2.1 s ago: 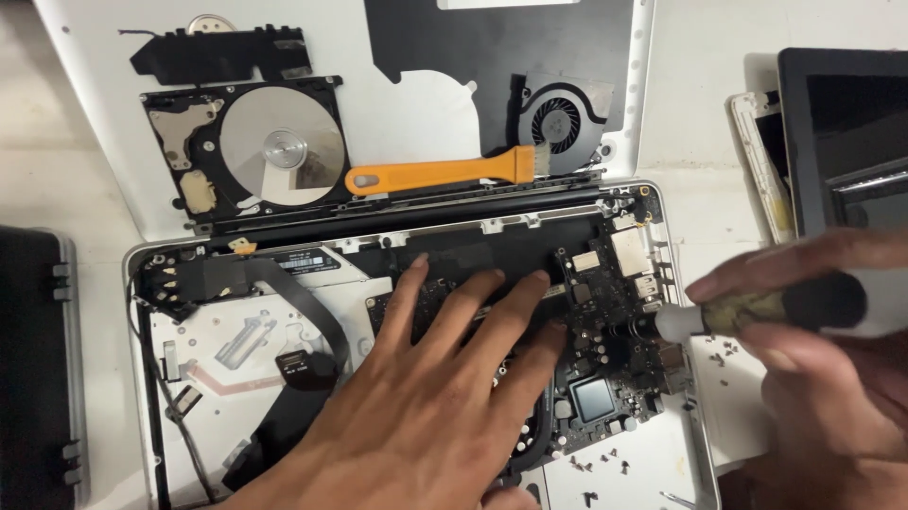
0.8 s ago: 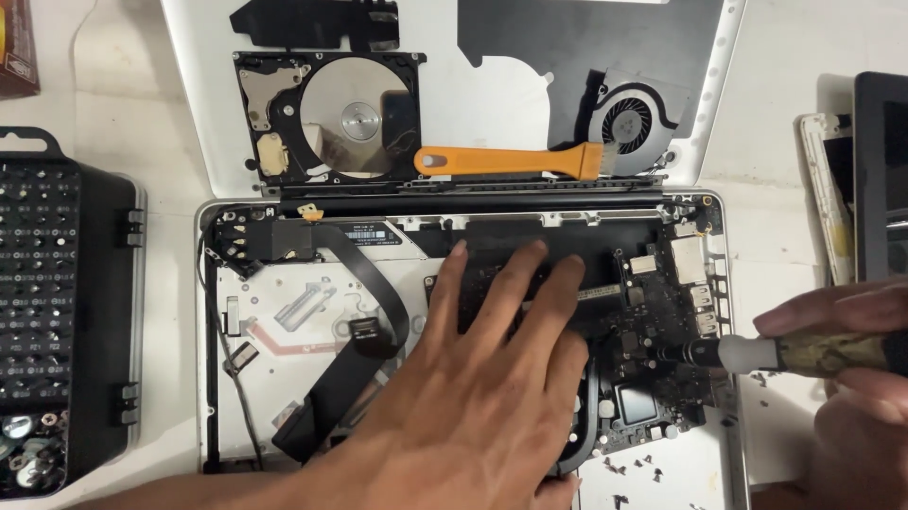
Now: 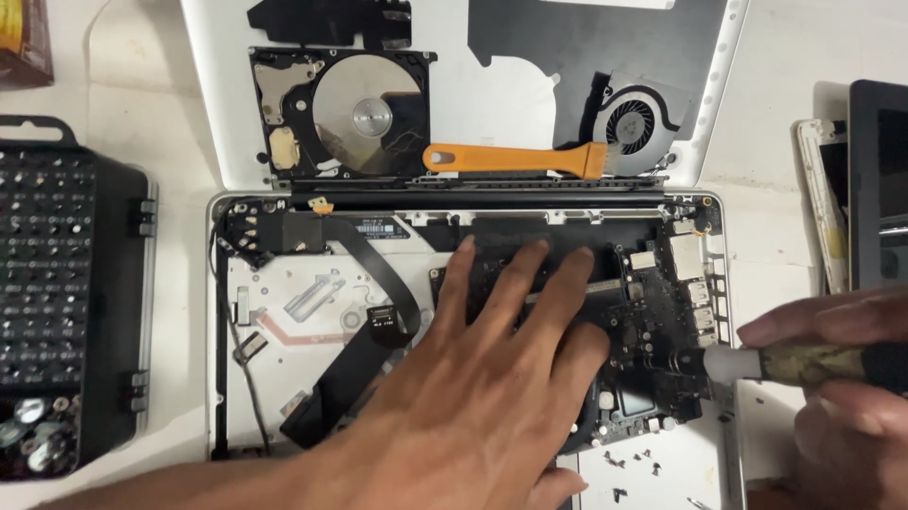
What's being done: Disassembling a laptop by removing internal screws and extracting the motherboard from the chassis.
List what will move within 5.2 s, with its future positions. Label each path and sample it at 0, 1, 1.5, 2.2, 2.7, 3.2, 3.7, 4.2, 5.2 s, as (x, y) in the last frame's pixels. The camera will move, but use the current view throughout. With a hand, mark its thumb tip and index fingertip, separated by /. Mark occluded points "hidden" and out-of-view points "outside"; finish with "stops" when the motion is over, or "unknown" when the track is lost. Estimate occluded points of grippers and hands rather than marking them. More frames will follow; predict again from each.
black and white precision screwdriver: (802, 364) (785, 377) (745, 365) (745, 370) (753, 377) (756, 382) (757, 386) (751, 387) (734, 414)
left hand: (576, 509)/(581, 345) (554, 474)/(528, 470) (548, 497)/(537, 459) (540, 473)/(530, 455) (550, 481)/(542, 456) stops
right hand: (821, 396)/(826, 340) (798, 403)/(804, 340) (738, 391)/(721, 328) (761, 390)/(770, 333) (761, 396)/(770, 346) (770, 393)/(781, 347) (746, 407)/(731, 354) (733, 406)/(714, 350) (681, 431)/(681, 346)

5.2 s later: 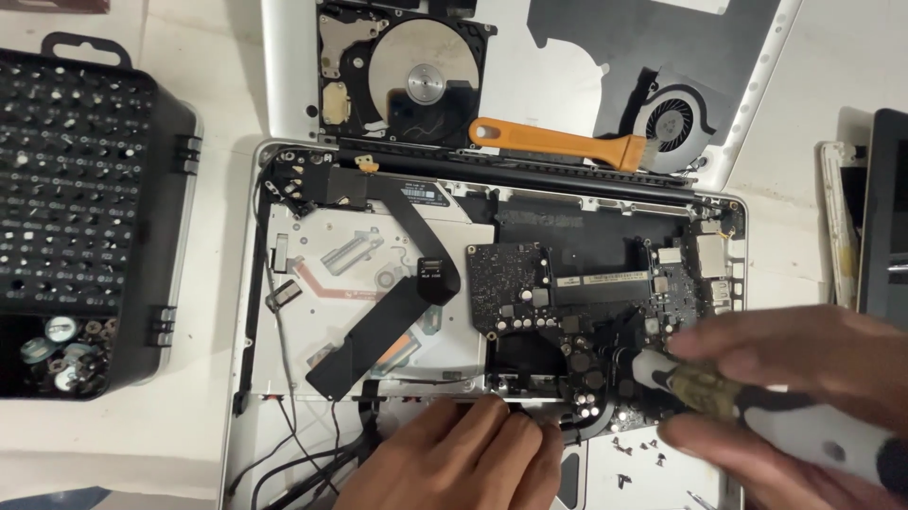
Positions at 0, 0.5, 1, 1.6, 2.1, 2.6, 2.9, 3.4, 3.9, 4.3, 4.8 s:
black and white precision screwdriver: (738, 405) (746, 382) (749, 374) (759, 336) (748, 368) (755, 372) (757, 371) (744, 376) (773, 380) (764, 375) (721, 400)
black laptop motherboard: (599, 331) (594, 332) (593, 333) (594, 333) (572, 328) (597, 330) stops
left hand: (552, 452)/(547, 432) (540, 455)/(541, 448) (557, 467)/(544, 436) (545, 457)/(541, 441) (539, 447)/(541, 443) (556, 473)/(550, 438) (539, 457)/(551, 431) (532, 452)/(551, 427) (537, 448)/(545, 427) (535, 446)/(549, 428) (527, 450)/(550, 422)
right hand: (684, 420)/(690, 338) (742, 406)/(663, 343) (723, 385)/(668, 338) (742, 368)/(678, 295) (849, 348)/(734, 322) (643, 378)/outside (692, 369)/(826, 363) (622, 385)/(902, 371) (686, 381)/outside (672, 369)/(877, 434) (726, 408)/(630, 364)

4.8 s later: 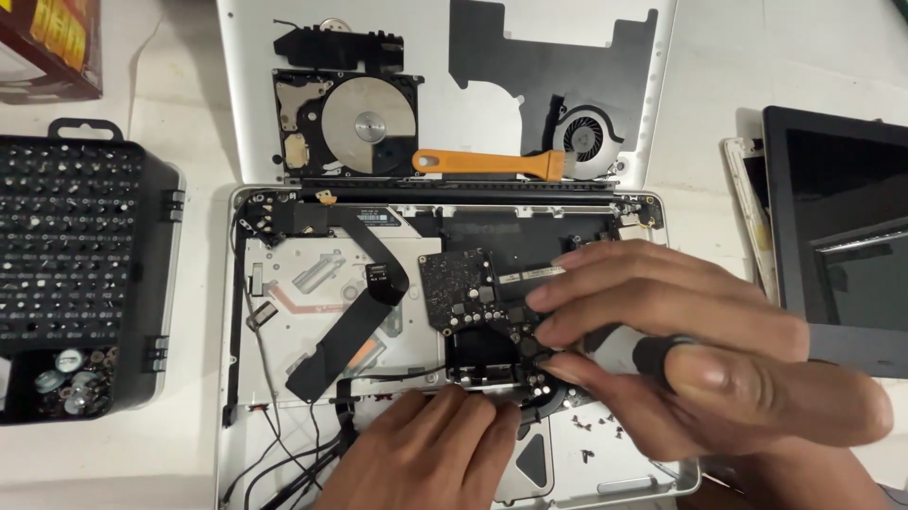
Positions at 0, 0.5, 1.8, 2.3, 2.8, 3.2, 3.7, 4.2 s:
black and white precision screwdriver: (617, 348) (638, 330) (626, 329) (616, 329) (617, 329) (614, 325) (622, 321) (638, 317)
left hand: (490, 430)/(510, 404) (493, 438)/(511, 406) (498, 428)/(512, 399) (495, 437)/(511, 400) (503, 439)/(511, 403) (490, 439)/(509, 400) (499, 452)/(504, 400) (520, 475)/(506, 400)
right hand: (616, 352)/(550, 332) (592, 334)/(757, 344) (574, 332)/(721, 323) (533, 343)/(693, 307) (572, 356)/(678, 317) (549, 347)/(686, 309) (542, 334)/(678, 331) (577, 315)/(761, 293)

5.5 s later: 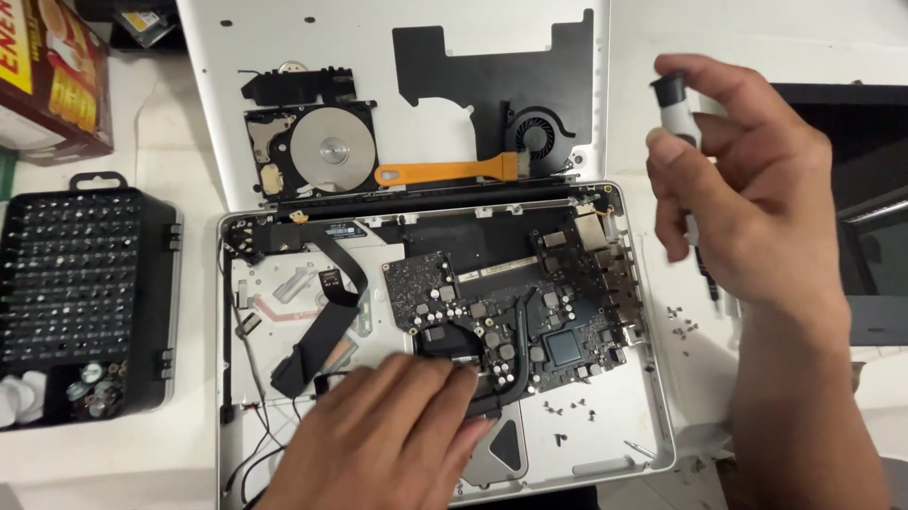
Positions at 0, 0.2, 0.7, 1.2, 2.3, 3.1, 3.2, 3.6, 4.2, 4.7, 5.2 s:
black and white precision screwdriver: (690, 177) (672, 196) (637, 190) (618, 212) (678, 204) (795, 212) (826, 203) (882, 302) (810, 310) (711, 277) (704, 258)
black laptop motherboard: (514, 312) (514, 316) (510, 311) (516, 312) (524, 279) (553, 251) (566, 226) (609, 254) (576, 293) (567, 286) (569, 268)
left hand: (488, 422)/(469, 379) (499, 403)/(490, 346) (537, 396)/(516, 252) (523, 410)/(532, 256) (514, 363)/(527, 282) (548, 380)/(561, 295) (526, 369)/(469, 357) (473, 296)/(417, 287) (472, 320)/(506, 278) (452, 323)/(500, 269) (494, 317)/(503, 266)
right hand: (657, 138)/(654, 68) (638, 153)/(623, 103) (608, 209)/(615, 181) (570, 245)/(640, 246) (603, 220)/(641, 202) (685, 207)/(733, 197) (711, 191)/(759, 183) (769, 254)/(771, 227) (656, 290)/(723, 230) (573, 265)/(669, 183) (559, 259)/(630, 205)

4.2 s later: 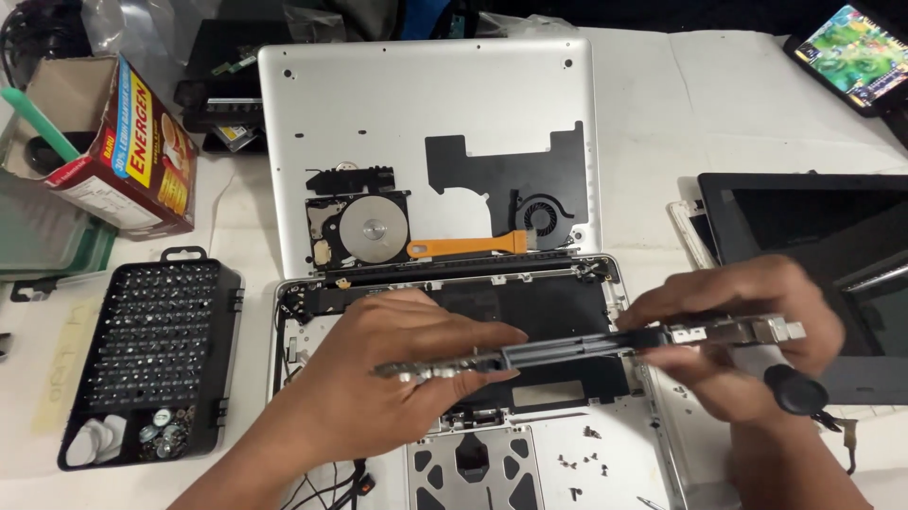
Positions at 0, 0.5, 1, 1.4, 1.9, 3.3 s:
black and white precision screwdriver: (763, 366) (689, 339) (684, 324) (668, 321) (731, 293) (750, 454)
black laptop motherboard: (579, 351) (572, 346) (573, 332) (532, 322) (464, 323) (483, 323)
left hand: (495, 373)/(522, 338) (479, 375)/(517, 331) (513, 371)/(519, 329) (505, 399)/(524, 315) (482, 343)/(429, 383) (491, 300)/(474, 309)
right hand: (644, 350)/(692, 301) (577, 330)/(649, 264) (565, 325)/(621, 280) (558, 334)/(612, 286) (661, 263)/(647, 268) (719, 417)/(687, 420)

